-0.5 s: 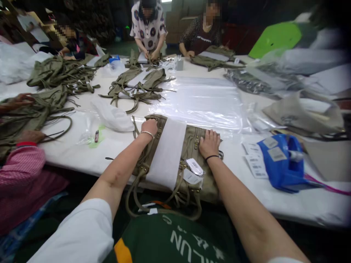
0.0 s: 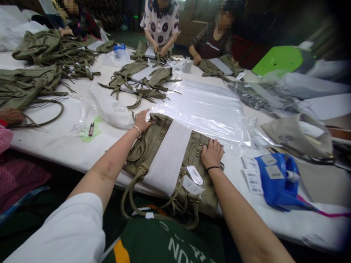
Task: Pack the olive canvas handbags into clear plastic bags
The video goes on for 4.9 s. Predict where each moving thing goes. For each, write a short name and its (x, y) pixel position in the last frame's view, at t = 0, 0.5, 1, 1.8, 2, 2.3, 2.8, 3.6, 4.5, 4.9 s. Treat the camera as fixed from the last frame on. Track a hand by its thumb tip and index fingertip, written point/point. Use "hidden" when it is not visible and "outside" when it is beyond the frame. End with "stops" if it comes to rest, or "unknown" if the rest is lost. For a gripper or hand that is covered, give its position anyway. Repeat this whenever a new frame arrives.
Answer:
olive canvas handbag with white paper band: (171, 157) (172, 162) (170, 162) (178, 169) (181, 170) (183, 174) (184, 174) (185, 175) (186, 171) (186, 171)
left hand: (154, 122)/(151, 112) (157, 122)/(155, 121) (156, 121)/(151, 123) (159, 128)/(155, 131) (159, 128)/(155, 131) (156, 129)/(154, 131) (150, 149)/(145, 150) (158, 142)/(161, 138) (152, 177)/(149, 167) (142, 179)/(140, 187)
right hand: (205, 146)/(211, 140) (206, 147)/(211, 140) (206, 147)/(210, 139) (215, 151)/(217, 144) (202, 133)/(202, 130) (155, 127)/(154, 126) (159, 124)/(160, 127) (162, 126)/(162, 129) (155, 125)/(159, 132) (155, 125)/(158, 131)

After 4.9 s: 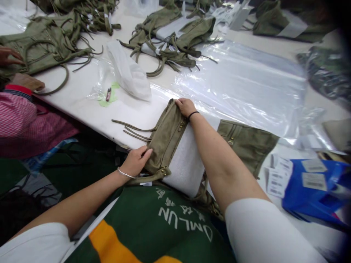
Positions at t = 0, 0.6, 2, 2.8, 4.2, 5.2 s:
olive canvas handbag with white paper band: (197, 153) (211, 150) (279, 165) (315, 161) stops
clear plastic bag: (244, 86) (244, 86) (244, 86) (238, 85) (234, 93) (239, 87)
left hand: (151, 151)/(149, 157) (149, 147)/(143, 153) (177, 109)/(174, 100) (177, 110)/(177, 102) (223, 97)/(216, 97) (246, 112)/(236, 114)
right hand: (174, 98)/(175, 106) (172, 100)/(174, 106) (246, 125)/(245, 131) (246, 123)/(242, 115) (243, 125)/(237, 119) (256, 120)/(247, 123)

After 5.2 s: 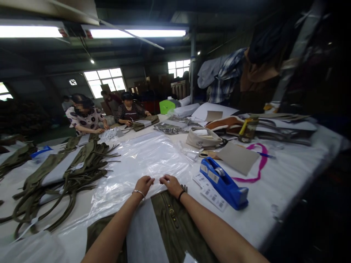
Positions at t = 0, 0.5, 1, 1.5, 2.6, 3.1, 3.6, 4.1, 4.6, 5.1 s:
olive canvas handbag with white paper band: (149, 237) (149, 237) (149, 237) (149, 237) (149, 237) (149, 237) outside outside outside outside
clear plastic bag: (140, 167) (141, 168) (139, 170) (138, 166) (141, 172) (141, 171) (141, 172) (141, 171) (142, 171) (147, 178)
left hand: (154, 178)/(151, 184) (135, 168)/(137, 169) (148, 181)/(147, 178) unknown
right hand: (161, 178)/(161, 183) (161, 178)/(161, 184) (151, 180)/(147, 174) (177, 161)/(178, 163) (175, 180)/(173, 185) (181, 183)/(177, 187) (181, 180)/(178, 182) (187, 183)/(183, 182) (183, 183)/(182, 186) (192, 196)/(193, 192)

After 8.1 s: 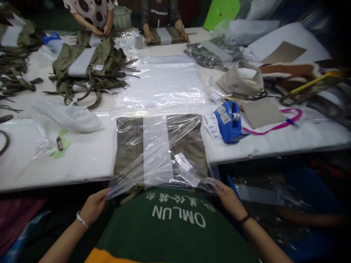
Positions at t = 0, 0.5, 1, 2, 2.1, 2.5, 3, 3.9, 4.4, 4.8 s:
olive canvas handbag with white paper band: (158, 150) (158, 150) (159, 123) (158, 129) (158, 129) (156, 125) (151, 123) stops
clear plastic bag: (160, 150) (158, 153) (160, 124) (160, 135) (161, 133) (160, 131) (154, 136) (159, 138) (159, 135) (158, 133)
right hand: (212, 187)/(207, 182) (209, 199)/(204, 197) (203, 157)/(206, 164) (147, 169)/(144, 153) (141, 178)/(139, 159) (153, 147)/(147, 140) (199, 161)/(201, 149) (210, 158)/(219, 146) (212, 156)/(220, 144) (218, 162)/(218, 149)

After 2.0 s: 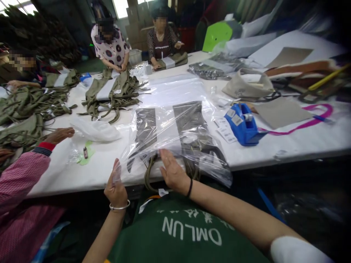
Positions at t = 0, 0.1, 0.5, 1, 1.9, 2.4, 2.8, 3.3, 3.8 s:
olive canvas handbag with white paper band: (168, 131) (168, 131) (167, 130) (162, 129) (162, 129) (162, 129) (162, 128) (163, 126) (159, 126)
clear plastic bag: (171, 137) (172, 137) (171, 136) (166, 139) (171, 140) (171, 139) (169, 136) (168, 133) (165, 134)
left hand: (119, 173)/(119, 163) (125, 172)/(127, 164) (131, 182)/(129, 172) (122, 186)/(129, 194) (209, 178)/(215, 169) (202, 150)/(205, 144) unknown
right hand: (161, 171)/(158, 153) (157, 179)/(153, 159) (166, 151)/(160, 145) (214, 162)/(214, 149) (226, 158)/(234, 146) (228, 156)/(234, 143) (235, 160)/(233, 148) (211, 174)/(208, 164) (188, 157)/(189, 156)

